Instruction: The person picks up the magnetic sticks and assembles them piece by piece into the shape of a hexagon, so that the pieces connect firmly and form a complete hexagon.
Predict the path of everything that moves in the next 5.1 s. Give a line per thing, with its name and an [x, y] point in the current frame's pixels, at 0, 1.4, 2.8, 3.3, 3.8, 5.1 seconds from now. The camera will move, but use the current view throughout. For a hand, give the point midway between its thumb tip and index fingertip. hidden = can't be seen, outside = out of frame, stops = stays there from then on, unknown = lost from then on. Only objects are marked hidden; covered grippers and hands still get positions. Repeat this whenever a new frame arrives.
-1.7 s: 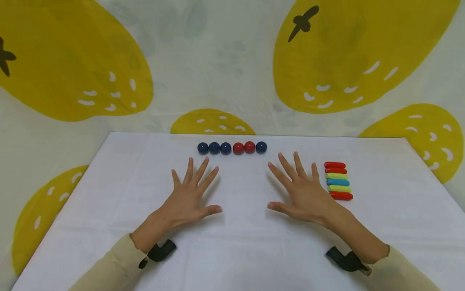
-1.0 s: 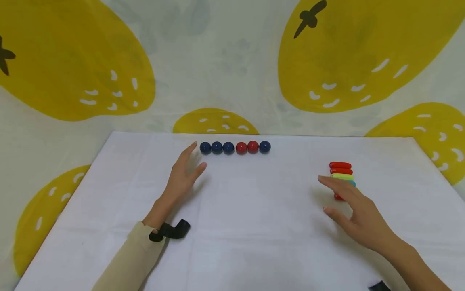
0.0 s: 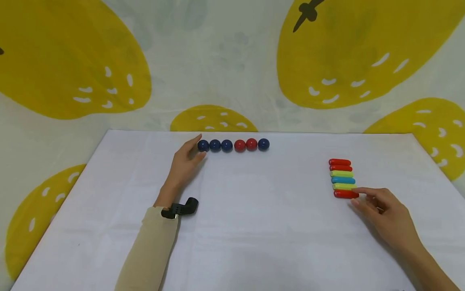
dark blue magnetic ball: [203, 145] [202, 150] [228, 160] [239, 179] [243, 186] [239, 200]
red magnetic stick: [346, 194] [348, 198] [302, 184] [278, 182] [268, 187] [258, 195]
left hand: [207, 144] [207, 149] [235, 160] [246, 179] [250, 186] [257, 197]
right hand: [361, 197] [359, 201] [310, 188] [287, 186] [276, 190] [267, 195]

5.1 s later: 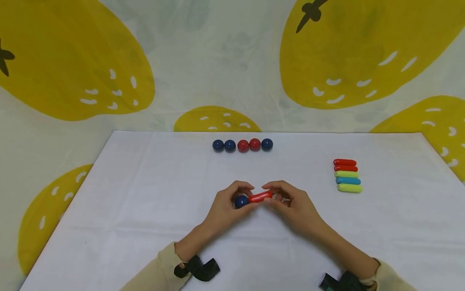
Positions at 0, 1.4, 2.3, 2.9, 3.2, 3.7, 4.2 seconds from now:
dark blue magnetic ball: [241, 201] [233, 197] stops
red magnetic stick: [260, 196] [250, 191] stops
dark blue magnetic ball: [267, 145] [267, 145] [267, 145] [268, 146] [273, 145] [274, 155] [267, 173]
right hand: [270, 196] [279, 150] [272, 145] [273, 145] [278, 142] [282, 151] [275, 169]

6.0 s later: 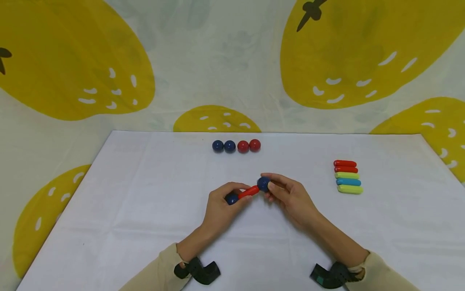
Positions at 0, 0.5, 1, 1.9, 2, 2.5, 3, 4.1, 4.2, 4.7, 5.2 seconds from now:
dark blue magnetic ball: [232, 198] [233, 200] [240, 223] [243, 231] stops
red magnetic stick: [248, 192] [249, 193] [249, 206] [246, 212] stops
dark blue magnetic ball: [264, 184] [263, 183] [259, 189] [249, 191] stops
yellow-green magnetic stick: [350, 189] [350, 189] [350, 189] [350, 189] [350, 189] [350, 189] [350, 189] [350, 192] [351, 192] [349, 196] [333, 187]
right hand: [270, 181] [271, 180] [267, 186] [265, 187] [267, 185] [323, 179] [366, 190] [363, 194] [363, 195] [361, 197] [344, 189]

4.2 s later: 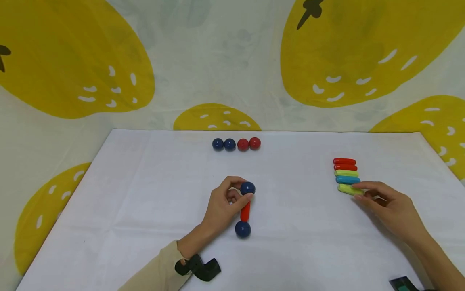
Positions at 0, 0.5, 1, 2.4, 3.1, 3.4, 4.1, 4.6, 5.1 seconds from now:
dark blue magnetic ball: [243, 229] [242, 229] [241, 228] [242, 228] [245, 226] [250, 225] [248, 235] [246, 239] [246, 239]
dark blue magnetic ball: [248, 189] [248, 189] [247, 188] [247, 188] [244, 186] [243, 185] [239, 192] [233, 196] [232, 195]
yellow-green magnetic stick: [350, 190] [349, 193] [333, 184] [270, 187] [262, 182] [260, 178] [254, 182] [246, 183] [247, 182]
right hand: [362, 192] [360, 195] [344, 187] [277, 188] [270, 182] [268, 176] [262, 176] [255, 177] [268, 152]

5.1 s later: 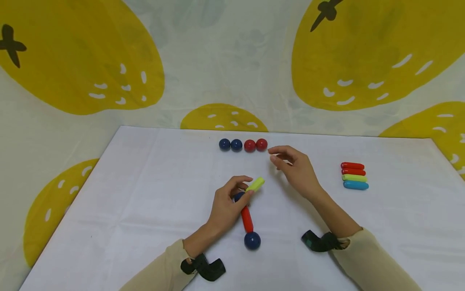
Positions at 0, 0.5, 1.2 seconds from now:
right hand: [275, 155] [271, 141] [266, 141]

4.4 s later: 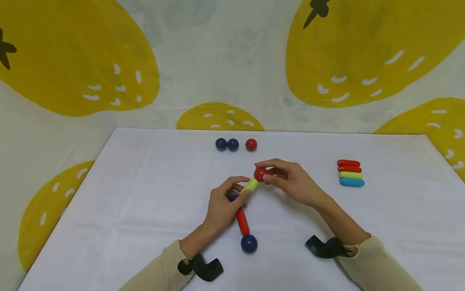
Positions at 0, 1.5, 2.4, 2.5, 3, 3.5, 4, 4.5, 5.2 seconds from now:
dark blue magnetic ball: [249, 243] [264, 251] stops
red magnetic stick: [242, 221] [249, 234] stops
dark blue magnetic ball: [233, 199] [237, 217] stops
yellow-green magnetic stick: [249, 187] [241, 200] [240, 204] stops
red magnetic ball: [261, 175] [244, 180] stops
right hand: [265, 174] [256, 179] [331, 179] [340, 181] [366, 188] [366, 189] [365, 188] stops

